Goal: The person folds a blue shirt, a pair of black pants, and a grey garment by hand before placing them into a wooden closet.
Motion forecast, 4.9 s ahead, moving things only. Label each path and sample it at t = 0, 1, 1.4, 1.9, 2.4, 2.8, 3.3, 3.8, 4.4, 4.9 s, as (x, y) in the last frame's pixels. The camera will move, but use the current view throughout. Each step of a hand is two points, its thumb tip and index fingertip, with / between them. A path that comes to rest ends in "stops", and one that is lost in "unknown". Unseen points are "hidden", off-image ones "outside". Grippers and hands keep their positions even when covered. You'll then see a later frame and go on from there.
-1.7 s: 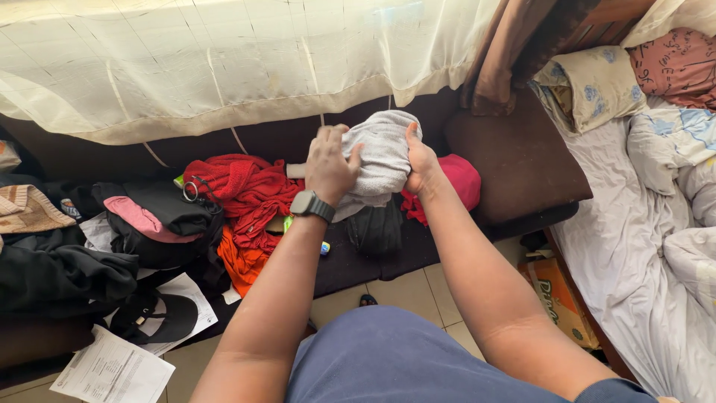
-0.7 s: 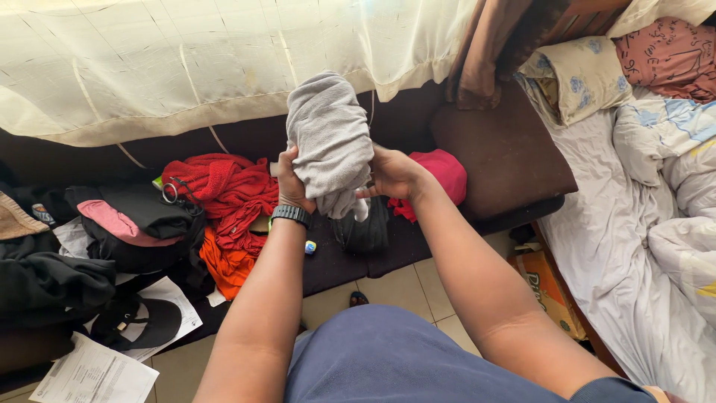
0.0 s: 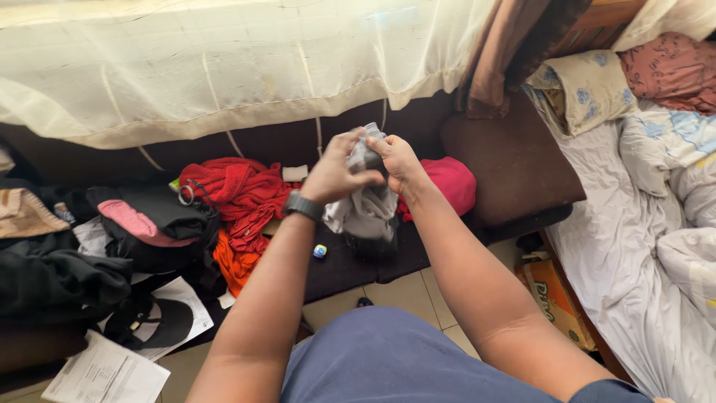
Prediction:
grey garment with dark waistband: (365, 188) (339, 177) (336, 161) (342, 154) (351, 186) (356, 161) (369, 165) (346, 164) (330, 174) (326, 173)
left hand: (365, 160)/(350, 124) (330, 135)/(332, 128) (273, 120)/(264, 114) (298, 115)/(295, 114) (349, 199)/(341, 141) (334, 169)/(337, 173) (353, 208)/(341, 180) (331, 174)/(340, 167) (344, 178)/(342, 164) (355, 193)/(347, 160)
right hand: (370, 139)/(372, 143) (334, 134)/(343, 126) (398, 132)/(403, 125) (380, 113)/(390, 107) (386, 130)/(386, 123) (384, 137)/(374, 136) (403, 135)/(391, 131) (379, 151)/(366, 151) (359, 163)/(346, 164) (355, 164)/(340, 165)

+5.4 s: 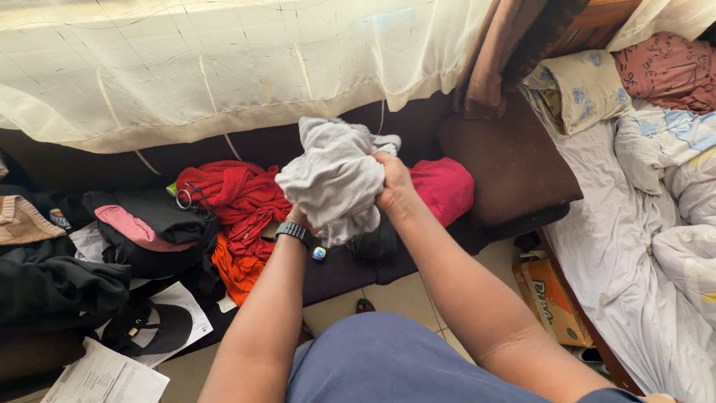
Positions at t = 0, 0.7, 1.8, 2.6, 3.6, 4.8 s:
grey garment with dark waistband: (333, 177) (348, 194) (350, 189) (360, 154) (348, 186) (352, 162)
left hand: (315, 172)/(331, 165) (291, 213)/(294, 208) (339, 136)/(330, 131) (339, 160)/(297, 94) (340, 180)/(298, 116) (304, 171)/(302, 170)
right hand: (371, 150)/(354, 148) (405, 133)/(395, 127) (367, 158)/(368, 131) (381, 137)/(380, 113) (383, 136)/(368, 137) (366, 155)/(368, 139)

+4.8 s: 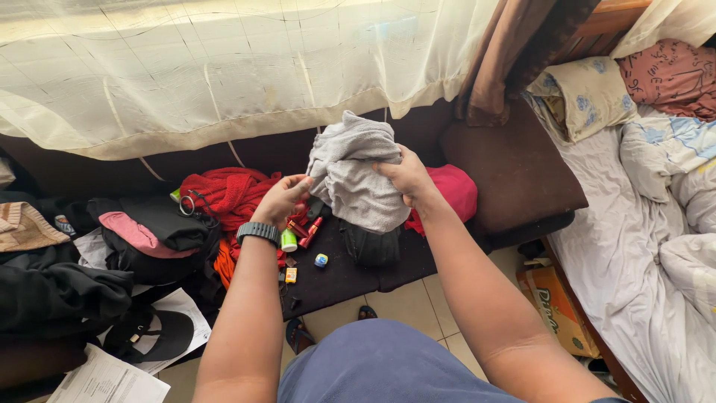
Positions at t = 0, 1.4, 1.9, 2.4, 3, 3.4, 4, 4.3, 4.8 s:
grey garment with dark waistband: (357, 171) (344, 177) (355, 186) (346, 176) (361, 176) (355, 177) (357, 170) (352, 170) (368, 188)
left hand: (309, 180)/(307, 178) (262, 170)/(257, 168) (339, 170)/(340, 164) (307, 166)/(347, 163) (337, 173)/(331, 169) (301, 167)/(284, 168) (316, 162)/(353, 158) (335, 178)/(343, 159) (348, 198)/(364, 172)
right hand: (371, 165)/(373, 149) (380, 170)/(380, 153) (357, 177)/(355, 163) (379, 163)/(353, 151) (382, 165)/(363, 169) (391, 175)/(371, 173) (380, 170)/(359, 172) (380, 159)/(378, 150) (389, 161)/(372, 151)

